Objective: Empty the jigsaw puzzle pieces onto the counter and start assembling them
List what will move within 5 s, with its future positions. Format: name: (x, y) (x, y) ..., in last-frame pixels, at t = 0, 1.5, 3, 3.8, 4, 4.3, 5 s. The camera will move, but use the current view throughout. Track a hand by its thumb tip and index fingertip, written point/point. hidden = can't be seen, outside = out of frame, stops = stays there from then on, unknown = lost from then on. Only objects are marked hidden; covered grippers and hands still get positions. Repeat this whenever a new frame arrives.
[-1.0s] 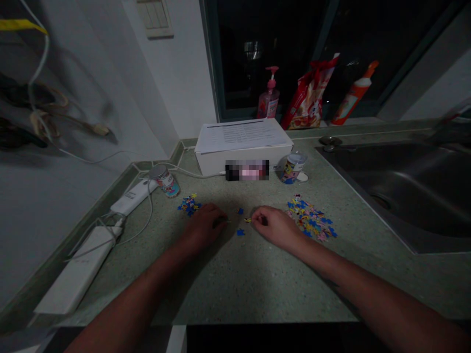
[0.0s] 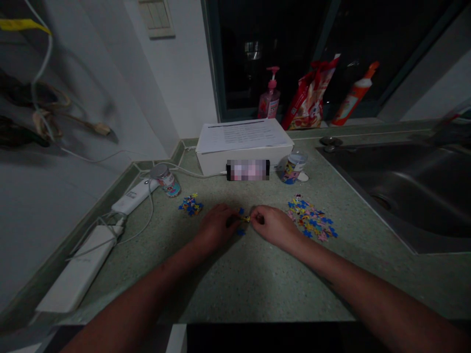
left hand: (238, 222)/(239, 219) (211, 210)/(214, 210) (236, 222)/(239, 211) (233, 223)/(237, 220) (235, 222)/(238, 219) (233, 224)/(238, 220) (209, 207)/(212, 209)
right hand: (255, 220)/(252, 223) (269, 214)/(265, 218) (259, 218)/(253, 213) (259, 217)/(256, 216) (258, 216)/(257, 216) (260, 215)/(257, 215) (272, 200)/(263, 197)

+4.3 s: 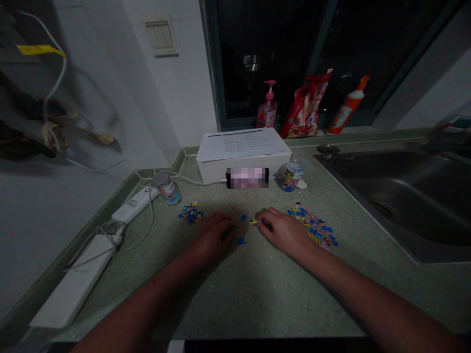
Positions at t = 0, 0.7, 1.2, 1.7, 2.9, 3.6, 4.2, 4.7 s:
pale yellow puzzle piece: hidden hidden hidden hidden (244, 245) (260, 231) stops
left hand: (233, 232)/(238, 229) (209, 216)/(212, 218) (192, 210)/(196, 212) (198, 219)/(201, 218) (242, 249)/(242, 252) (206, 220)/(209, 213) (201, 216)/(205, 211) (211, 215)/(215, 211)
right hand: (261, 223)/(258, 223) (271, 208)/(263, 205) (265, 220)/(257, 216) (267, 222)/(260, 221) (249, 250)/(246, 249) (266, 228)/(264, 232) stops

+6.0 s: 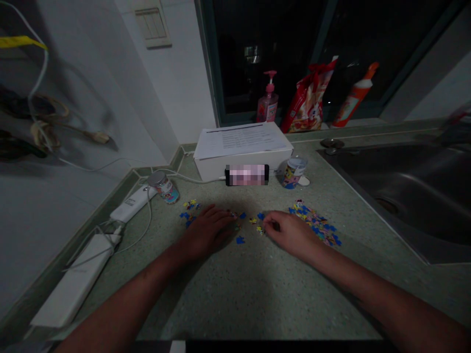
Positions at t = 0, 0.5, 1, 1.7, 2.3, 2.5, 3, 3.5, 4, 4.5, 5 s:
red and pink puzzle piece: (233, 214) (231, 213) (228, 212) (223, 210) hidden hidden hidden hidden hidden hidden (218, 210)
left hand: (229, 231)/(237, 221) (232, 231)/(239, 218) (223, 228)/(229, 223) (224, 225)/(230, 221) (228, 228)/(235, 219) (225, 229)/(232, 222) (222, 217)/(224, 215) (229, 217)/(232, 215) (229, 218)/(228, 214) (229, 220)/(233, 216) (216, 211)/(219, 211)

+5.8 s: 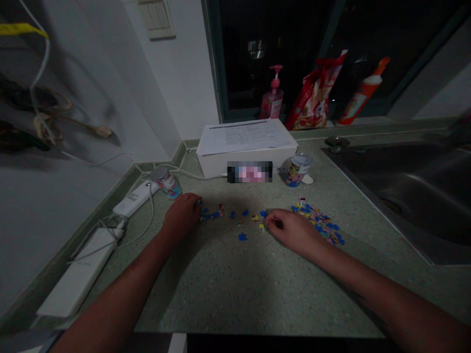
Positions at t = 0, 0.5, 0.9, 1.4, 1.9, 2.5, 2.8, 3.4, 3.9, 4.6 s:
blue puzzle piece: (233, 214) (233, 214) (233, 214) (232, 215) (234, 220) (235, 225) (235, 226) (241, 233) stops
left hand: (198, 204)/(202, 201) (205, 208)/(209, 205) (230, 219)/(235, 211) (231, 220)/(236, 214) (227, 226)/(235, 224) (229, 229)/(240, 226) (230, 230)/(236, 230) (236, 233)/(239, 236) (236, 235)/(240, 238) (235, 235)/(237, 236)
right hand: (269, 223)/(267, 228) (269, 223)/(267, 227) (270, 223)/(266, 228) (270, 223)/(266, 228) (268, 224)/(266, 228) (248, 242)/(247, 236) (248, 241)/(246, 237) stops

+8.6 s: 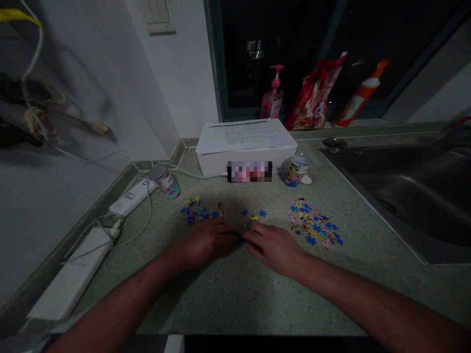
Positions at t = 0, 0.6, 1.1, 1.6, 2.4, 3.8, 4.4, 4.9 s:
left hand: (237, 243)/(241, 246) (234, 240)/(234, 243) (234, 241)/(235, 243) (233, 239)/(233, 241) (209, 211)/(211, 211) (189, 195)/(186, 202) (190, 197)/(187, 205) (196, 213)/(199, 212)
right hand: (248, 243)/(244, 242) (248, 243)/(246, 242) (248, 244)/(247, 246) (249, 242)/(248, 244) (243, 245)/(239, 233) (275, 211)/(272, 213) stops

